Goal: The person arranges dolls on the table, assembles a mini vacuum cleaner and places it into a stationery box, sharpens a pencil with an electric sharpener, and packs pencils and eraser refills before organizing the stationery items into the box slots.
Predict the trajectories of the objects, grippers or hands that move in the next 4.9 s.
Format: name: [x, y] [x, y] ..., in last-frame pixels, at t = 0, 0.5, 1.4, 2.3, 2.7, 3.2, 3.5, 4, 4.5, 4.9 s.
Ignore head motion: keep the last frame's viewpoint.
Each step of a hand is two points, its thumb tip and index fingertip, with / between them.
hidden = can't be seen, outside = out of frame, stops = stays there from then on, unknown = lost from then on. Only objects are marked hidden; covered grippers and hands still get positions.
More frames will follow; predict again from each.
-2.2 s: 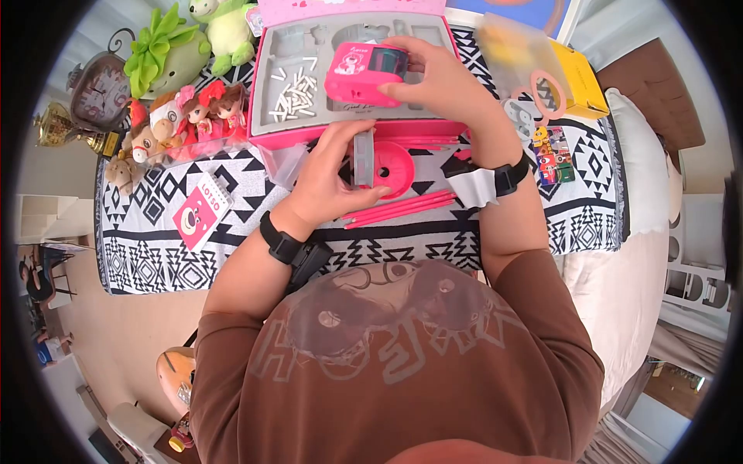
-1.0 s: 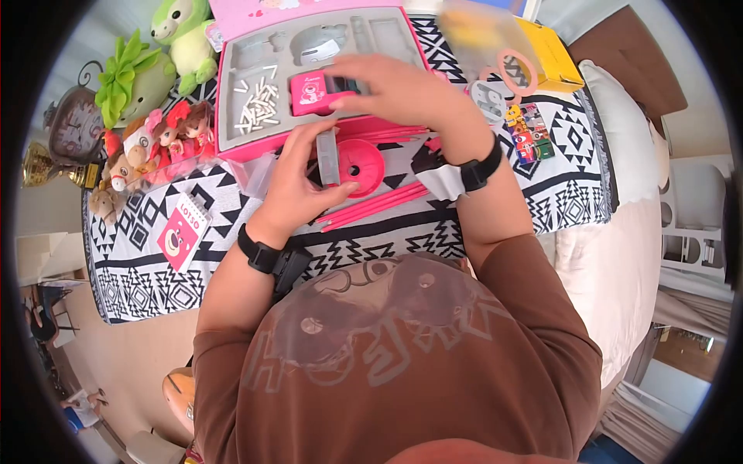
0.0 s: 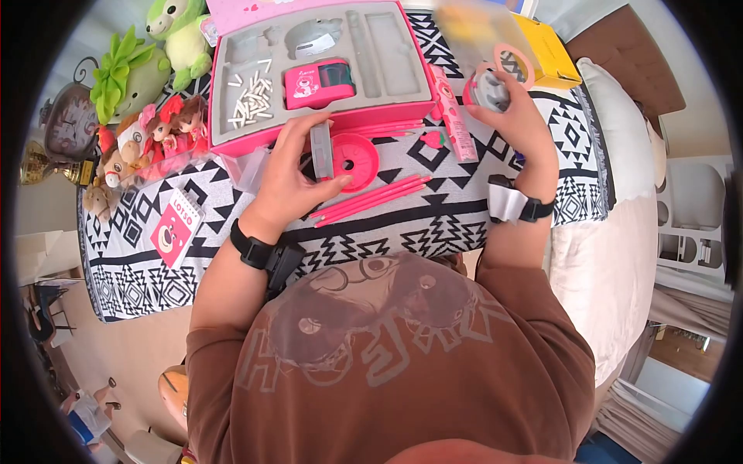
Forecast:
grey round vacuum filter cover: [322, 151] [297, 151] [320, 169] [329, 164] [328, 166] [324, 167] [323, 176] [323, 177] [311, 167] [329, 164]
grey vacuum motor and fan unit: [491, 90] [408, 142] [363, 136] [401, 120] [405, 118] [401, 121] [414, 131] [444, 110] [363, 145] [358, 154]
pink domed vacuum lid with bear print: [470, 95] [372, 130] [339, 152] [351, 149] [351, 152] [349, 155] [349, 161] [416, 141] stops
left hand: [345, 180]/[329, 113] [333, 172]/[299, 113] [355, 190]/[331, 125] [355, 182]/[339, 127] [355, 184]/[337, 129] [350, 186]/[333, 130] [356, 198]/[339, 135] [356, 210]/[346, 141] [350, 203]/[307, 122] [355, 207]/[328, 132]
right hand: [472, 109]/[493, 75] [415, 93]/[363, 93] [355, 170]/[356, 117] [442, 94]/[374, 104] [447, 95]/[379, 101] [445, 93]/[376, 99] [465, 98]/[374, 107] [498, 105]/[423, 77] [385, 145]/[359, 113] [360, 184]/[346, 121]

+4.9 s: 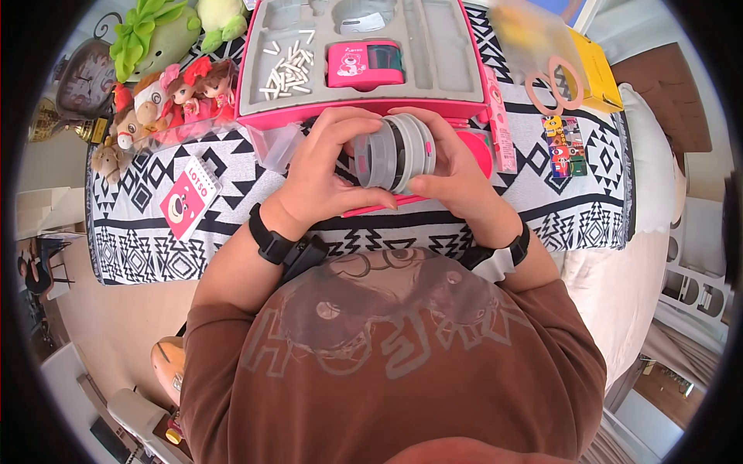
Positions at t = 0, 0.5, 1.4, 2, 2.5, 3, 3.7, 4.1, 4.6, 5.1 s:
grey round vacuum filter cover: [374, 155] [361, 138] [360, 129] [374, 161] [376, 156] [387, 140] [386, 143] [385, 147] [391, 151] [400, 147]
grey vacuum motor and fan unit: [412, 152] [412, 142] [410, 147] [399, 161] [401, 153] [411, 141] [409, 143] [407, 148] [414, 150] [424, 146]
left hand: [394, 206]/[380, 121] [363, 170]/[360, 104] [334, 116]/[350, 89] [377, 151]/[383, 110] [377, 151]/[379, 113] [383, 162]/[386, 119] [384, 168]/[384, 119] [381, 169]/[383, 121] [382, 180]/[388, 124] [390, 182]/[389, 119]
right hand: [408, 185]/[397, 111] [421, 159]/[410, 103] [426, 163]/[405, 107] [399, 195]/[385, 118] [389, 206]/[394, 109] [392, 192]/[414, 96] [393, 195]/[409, 99] [390, 200]/[404, 103] [399, 195]/[410, 104] [420, 170]/[422, 102]

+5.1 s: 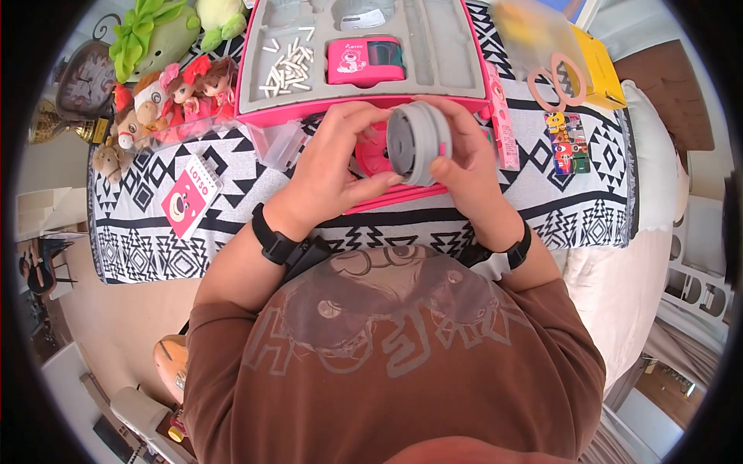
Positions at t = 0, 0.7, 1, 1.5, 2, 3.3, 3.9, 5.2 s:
grey round vacuum filter cover: [401, 144] [443, 128] [420, 128] hidden hidden hidden hidden hidden
grey vacuum motor and fan unit: [425, 143] [460, 128] [439, 130] [420, 141] [417, 142] [414, 142] [390, 144] [371, 154]
pink domed vacuum lid with bear print: [483, 152] [483, 152] [483, 152] [483, 152] [483, 152] [483, 152] [471, 157] [430, 137]
pink round vacuum base: [373, 153] [393, 147] [386, 146] [387, 145] [387, 146] [392, 158] [360, 143] [346, 164]
left hand: [391, 179]/[388, 115] [402, 185]/[398, 108] [400, 186]/[369, 88] [398, 193]/[388, 102] [402, 197]/[389, 103] [400, 191]/[415, 124] [399, 194]/[373, 95] [343, 108]/[393, 120]
right hand: [420, 167]/[422, 98] [490, 107]/[446, 90] [444, 119]/[435, 90] [406, 183]/[407, 104] [399, 188]/[407, 110] [408, 161]/[404, 112] [463, 151]/[470, 115] [440, 181]/[454, 91]

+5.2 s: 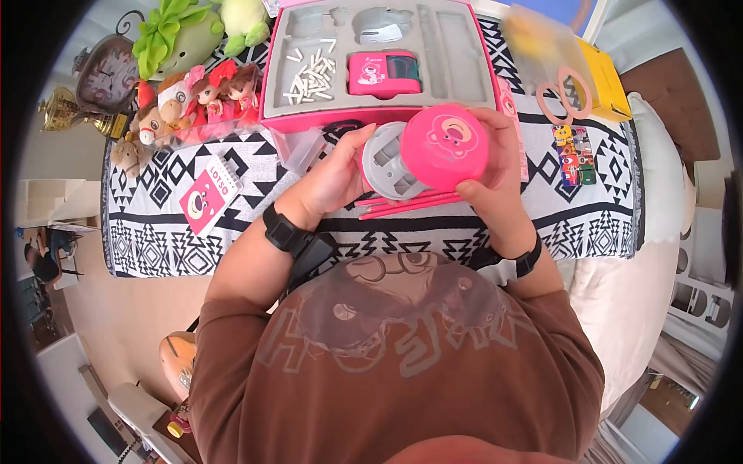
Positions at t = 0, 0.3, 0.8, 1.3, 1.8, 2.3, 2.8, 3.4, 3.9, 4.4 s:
grey vacuum motor and fan unit: [389, 161] [371, 163] [374, 147] [375, 148] [401, 155] [394, 150] [387, 147] [381, 155] [379, 158] hidden
pink domed vacuum lid with bear print: [445, 146] [412, 156] [404, 157] [403, 155] [424, 173] [425, 157] [422, 153] [405, 158] [403, 163] [406, 165]
left hand: [365, 117]/[411, 130] [365, 117]/[416, 137] [357, 113]/[409, 143] [364, 117]/[409, 138] [368, 119]/[413, 133] [358, 108]/[410, 129] [349, 104]/[407, 127] [371, 117]/[412, 134] [373, 118]/[414, 141] [384, 126]/[419, 147]
right hand: [454, 186]/[467, 104] [419, 200]/[431, 113] [411, 198]/[409, 125] [413, 193]/[412, 122] [401, 204]/[406, 121] [403, 192]/[416, 128] [404, 194]/[421, 120] [408, 197]/[406, 124] [417, 198]/[396, 138] [415, 204]/[399, 131]

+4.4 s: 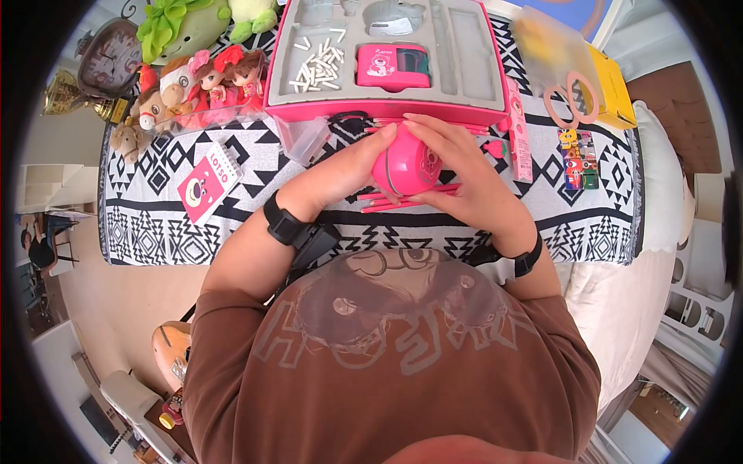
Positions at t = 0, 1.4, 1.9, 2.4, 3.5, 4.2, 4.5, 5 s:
pink domed vacuum lid with bear print: [414, 159] [420, 154] [416, 136] [420, 103] [384, 13] [394, 18] stops
pink round vacuum base: [381, 168] [388, 144] [383, 136] [393, 117] hidden hidden hidden hidden
long pink pencil carton: [520, 130] [520, 130] [520, 130] [520, 130] [520, 130] [520, 130] [528, 140] [555, 127]
left hand: [393, 118]/[426, 142] [408, 166]/[413, 113] [380, 118]/[413, 114] [368, 112]/[418, 131] [405, 174]/[419, 145] [409, 165]/[425, 136] [415, 165]/[427, 132] [426, 175]/[436, 147]
right hand: [420, 199]/[409, 124] [409, 193]/[431, 121] [408, 192]/[428, 102] [404, 149]/[419, 58] [372, 31]/outside [481, 50]/[492, 40] [516, 120]/[534, 121] [532, 108]/[533, 102]

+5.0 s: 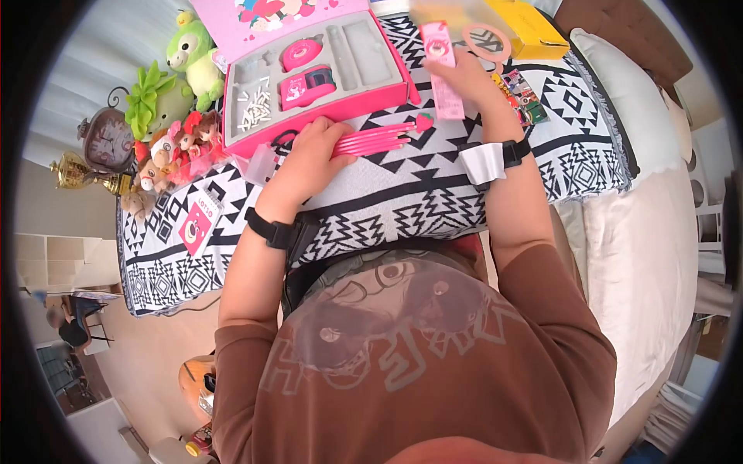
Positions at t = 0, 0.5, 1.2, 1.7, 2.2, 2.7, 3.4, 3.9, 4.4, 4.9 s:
long pink pencil carton: [442, 70] [368, 132] [309, 119] [307, 113] [308, 111] [312, 100] [351, 100] [339, 100] [380, 129] [375, 135]
pink pencil: hidden hidden [351, 140] [351, 140] [357, 141] [359, 134] [363, 115] [380, 112] [393, 90] [427, 121]
pink pencil: hidden hidden [351, 144] [351, 144] [355, 145] [354, 142] [361, 126] [360, 129] hidden hidden
left hand: [351, 159]/[351, 133] [359, 128]/[351, 101] [283, 109]/[290, 107] [277, 111]/[291, 106] [266, 111]/[287, 105] [282, 107]/[278, 99] [335, 122]/[327, 104] [317, 113]/[309, 99] [343, 132]/[340, 122] [303, 96]/[306, 65]
right hand: [424, 68]/[433, 65] [372, 126]/[368, 127] [386, 135]/[388, 127] [387, 140]/[387, 128] [393, 143]/[390, 131] [385, 141]/[385, 133] [378, 113]/[372, 91] [401, 68]/[399, 60] [436, 45]/[428, 43] [428, 44]/[411, 70]

